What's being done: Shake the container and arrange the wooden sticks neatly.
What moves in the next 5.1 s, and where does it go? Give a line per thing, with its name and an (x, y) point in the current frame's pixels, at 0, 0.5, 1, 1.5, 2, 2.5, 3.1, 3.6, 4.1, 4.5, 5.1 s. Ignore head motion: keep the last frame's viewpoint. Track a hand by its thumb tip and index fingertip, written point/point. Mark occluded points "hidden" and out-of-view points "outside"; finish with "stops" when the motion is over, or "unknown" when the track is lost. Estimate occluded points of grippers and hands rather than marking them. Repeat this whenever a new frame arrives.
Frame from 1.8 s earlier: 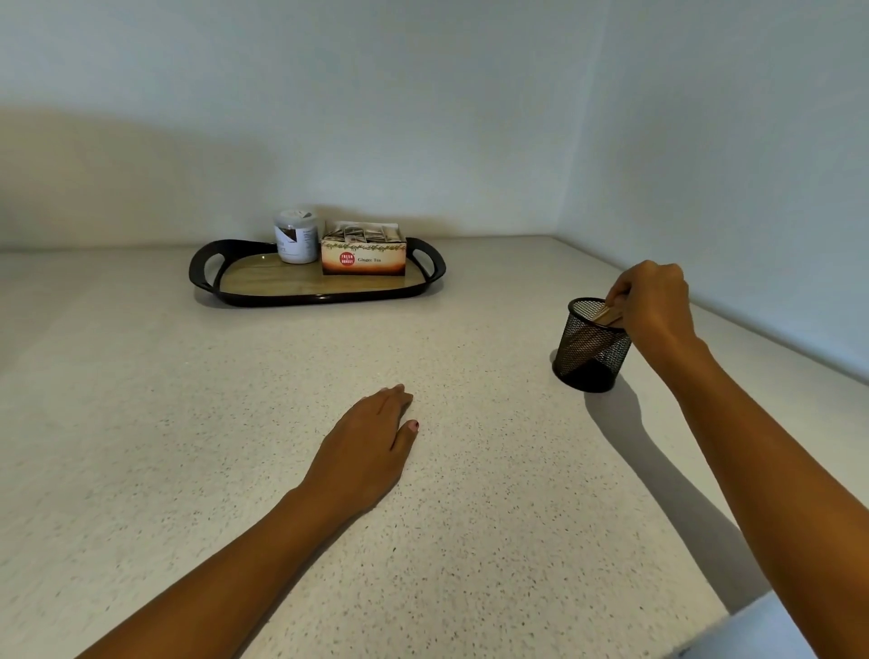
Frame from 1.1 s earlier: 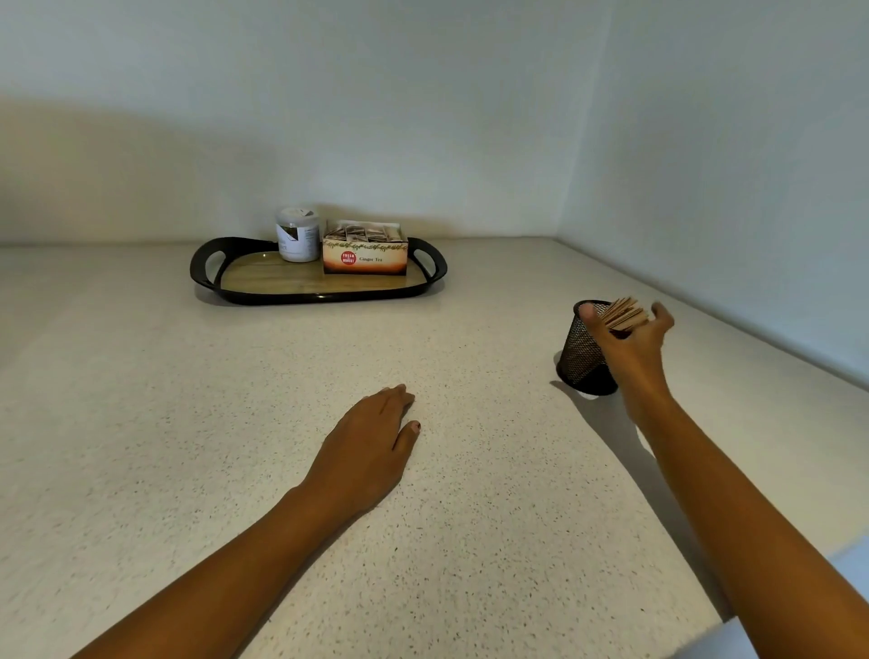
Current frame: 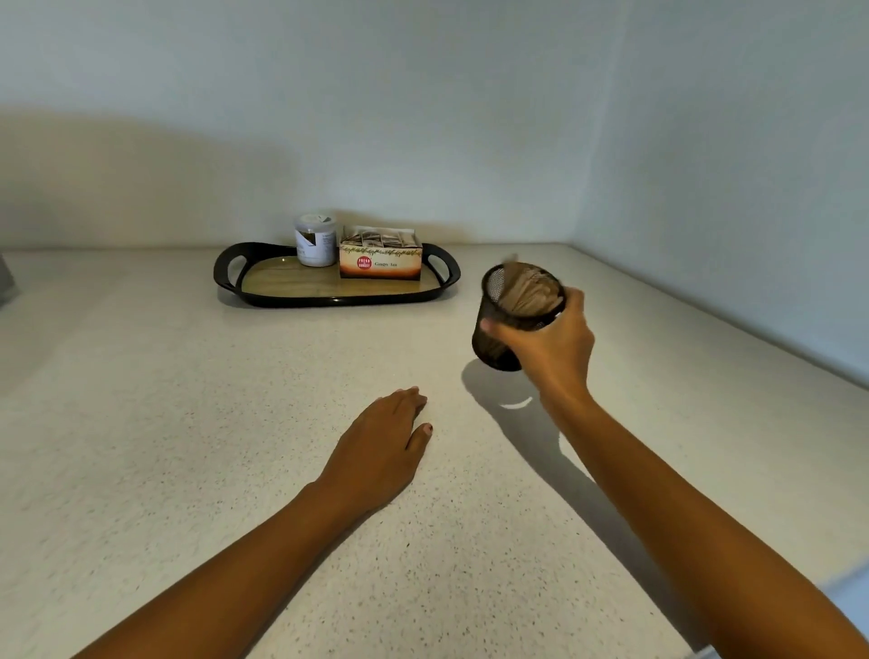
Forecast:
black mesh container: (515, 317) (506, 326) (491, 325) (468, 334) (467, 318) (455, 326) (465, 305) (475, 349) (475, 356) (522, 316) (512, 333)
bunch of wooden sticks: (519, 307) (509, 318) (494, 319) (465, 327) (461, 311) (450, 324) (464, 302) (479, 342) (481, 338) (528, 312) (523, 318)
right hand: (475, 327)/(537, 289) (469, 338)/(532, 301) (462, 338)/(520, 296) (441, 345)/(498, 300) (438, 333)/(495, 287) (426, 339)/(479, 281) (439, 318)/(486, 262) (449, 358)/(490, 298) (460, 365)/(500, 307) (486, 326)/(548, 287) (479, 338)/(543, 297)

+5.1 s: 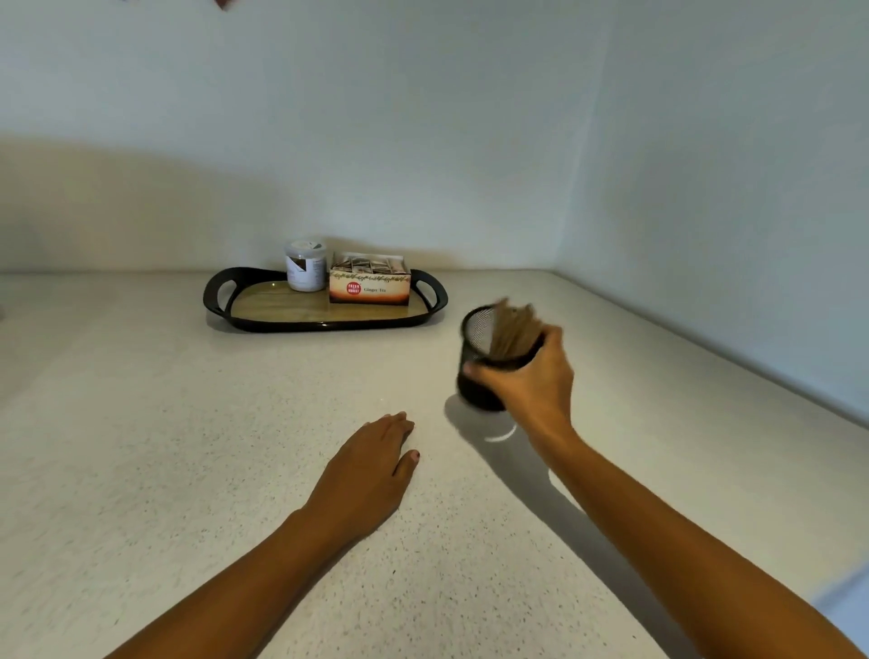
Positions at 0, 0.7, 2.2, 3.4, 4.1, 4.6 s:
black mesh container: (496, 359) (465, 408) (465, 398) (507, 372) (455, 368) (445, 380)
bunch of wooden sticks: (506, 344) (453, 399) (470, 385) (502, 357) (437, 374) (427, 370)
left hand: (416, 445)/(413, 408) (456, 451)/(438, 403) (422, 450)/(404, 409) (420, 452)/(400, 408) (442, 466)/(397, 396) (439, 458)/(402, 395)
right hand: (465, 363)/(526, 324) (430, 413)/(445, 357) (439, 400)/(486, 353) (467, 376)/(524, 330) (431, 403)/(471, 321) (409, 387)/(467, 322)

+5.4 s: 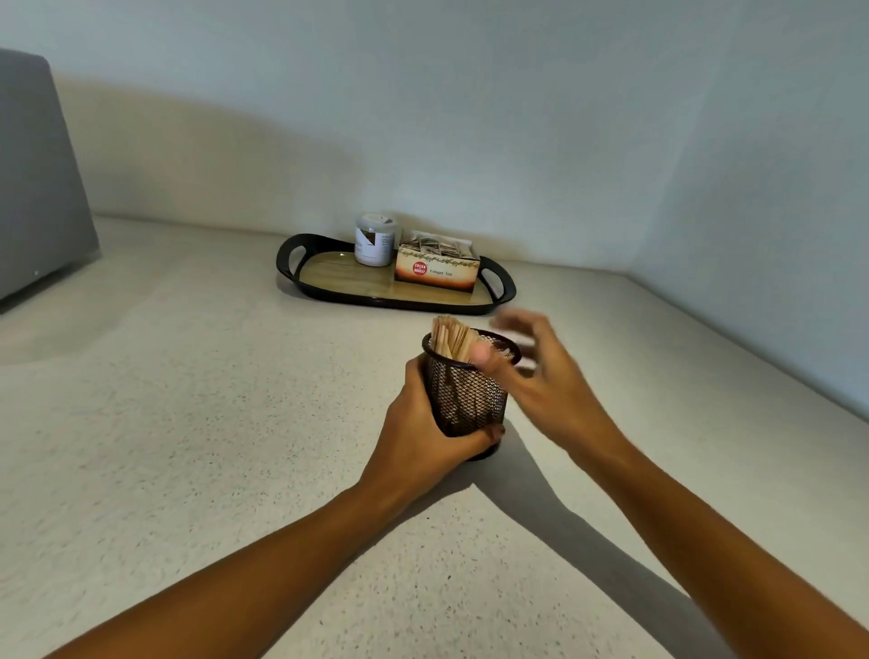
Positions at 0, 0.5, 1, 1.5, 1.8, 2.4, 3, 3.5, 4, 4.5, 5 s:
black mesh container: (468, 391) (460, 371) (446, 364) (443, 362) (444, 362) (446, 362) (448, 362) (452, 366) (450, 363) stops
bunch of wooden sticks: (462, 370) (464, 360) (450, 364) (445, 373) (446, 372) (448, 373) (457, 358) (457, 371) (459, 357) (454, 370) (456, 353)
left hand: (500, 426)/(447, 351) (483, 418)/(438, 325) (462, 404)/(424, 320) (455, 394)/(419, 317) (457, 399)/(419, 319) (458, 399)/(417, 319) (460, 411)/(421, 324) (462, 411)/(425, 323) (460, 412)/(422, 324) (461, 409)/(425, 321) (464, 412)/(423, 328)
right hand: (472, 347)/(490, 310) (485, 367)/(445, 340) (460, 349)/(424, 333) (469, 364)/(453, 353) (472, 363)/(448, 355) (451, 369)/(460, 382) (458, 332)/(446, 343) (470, 359)/(469, 373) (451, 324)/(426, 334) (468, 361)/(474, 371) (460, 303)/(432, 307)

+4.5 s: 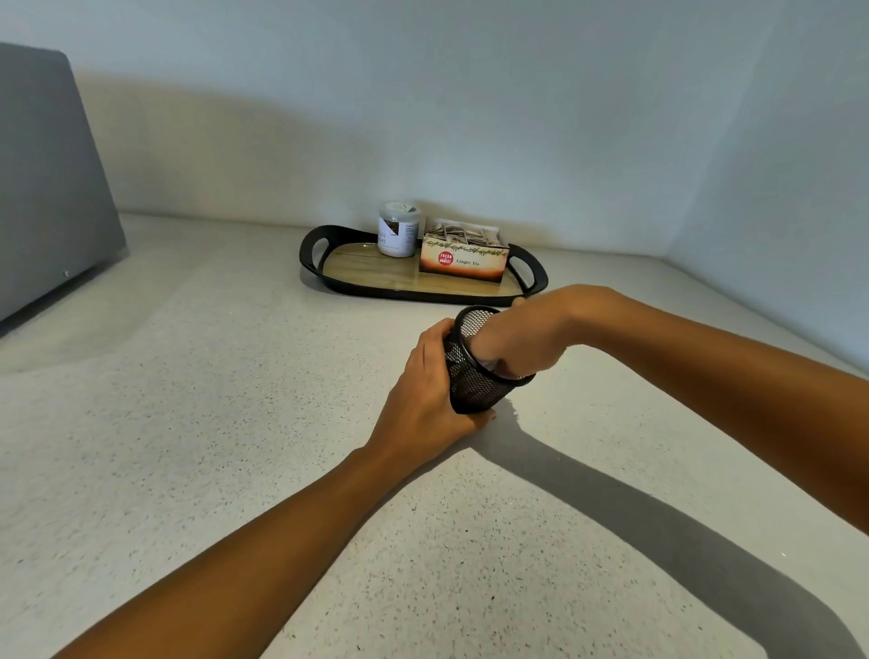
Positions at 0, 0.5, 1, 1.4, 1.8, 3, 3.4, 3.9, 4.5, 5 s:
black mesh container: (485, 363) (480, 361) (484, 346) (519, 321) (516, 320) (495, 362) (469, 363) (462, 370) (466, 384) (463, 385)
bunch of wooden sticks: (490, 370) (491, 350) (489, 328) (531, 308) (512, 315) (483, 342) (456, 343) (458, 347) (459, 365) (454, 367)
left hand: (498, 410)/(457, 316) (501, 413)/(455, 324) (514, 407)/(441, 298) (495, 381)/(445, 306) (474, 380)/(445, 319) (457, 346)/(452, 318) (468, 348)/(450, 312) (425, 328)/(452, 325) (466, 350)/(464, 329) (462, 341)/(469, 332)
right hand: (505, 359)/(513, 370) (496, 297)/(466, 302) (463, 370)/(474, 300) (493, 334)/(521, 281) (487, 349)/(522, 269) (458, 365)/(502, 304) (446, 369)/(469, 306) (441, 373)/(473, 318) (518, 267)/(489, 268) (446, 293)/(476, 329)

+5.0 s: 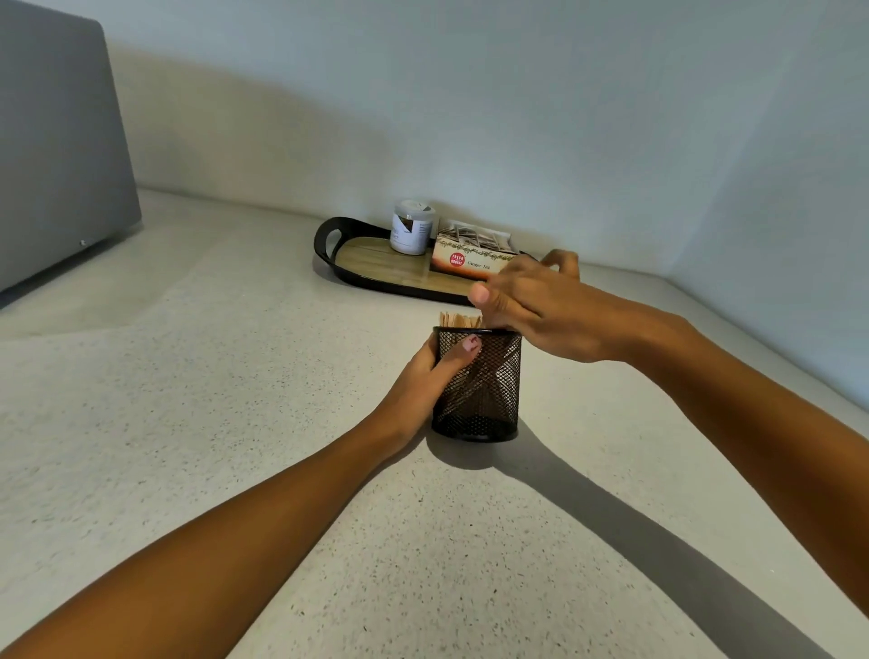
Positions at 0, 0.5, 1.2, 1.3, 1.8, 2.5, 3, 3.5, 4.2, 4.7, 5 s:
black mesh container: (477, 383) (482, 387) (479, 354) (477, 347) (478, 338) (481, 342) (473, 339) (475, 339) (486, 364) (505, 357) (490, 367)
bunch of wooden sticks: (470, 365) (477, 369) (461, 337) (463, 342) (474, 349) (477, 356) (481, 357) (485, 356) (486, 357) (491, 337) (470, 343)
left hand: (480, 341)/(485, 333) (487, 344)/(492, 340) (506, 369)/(455, 292) (507, 372)/(451, 291) (510, 377)/(454, 289) (516, 374)/(472, 290) (518, 371)/(461, 290) (507, 379)/(451, 293) (505, 382)/(444, 281) (490, 350)/(475, 309) (501, 369)/(479, 322)
right hand: (472, 292)/(492, 330) (475, 293)/(458, 282) (541, 221)/(489, 270) (549, 224)/(501, 272) (503, 282)/(486, 291) (464, 310)/(473, 324) (456, 356)/(457, 364) (457, 316)/(440, 331) (516, 396)/(492, 299) (483, 383)/(513, 303) (456, 391)/(507, 315)

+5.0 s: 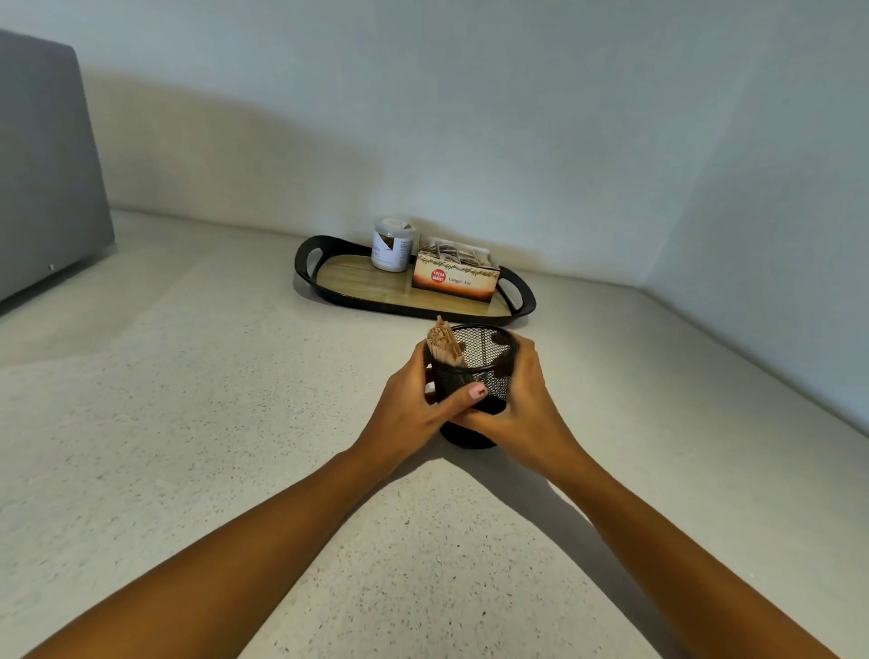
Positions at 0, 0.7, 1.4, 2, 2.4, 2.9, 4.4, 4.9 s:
black mesh container: (472, 385) (490, 403) (482, 418) (494, 405) (481, 413) (493, 444) (470, 394) (444, 375)
bunch of wooden sticks: (452, 361) (475, 378) (473, 392) (484, 398) (480, 398) (494, 433) (469, 373) (448, 355)
left hand: (483, 386)/(461, 340) (499, 379)/(476, 329) (476, 335)/(491, 346) (501, 342)/(505, 369) (493, 397)/(495, 366) (507, 426)/(514, 389) (498, 388)/(464, 309) (465, 398)/(411, 288)
right hand: (440, 409)/(488, 332) (467, 411)/(500, 343) (464, 411)/(493, 360) (495, 387)/(496, 373) (575, 348)/(506, 339) (513, 409)/(459, 400) (516, 327)/(499, 310) (425, 356)/(440, 329)

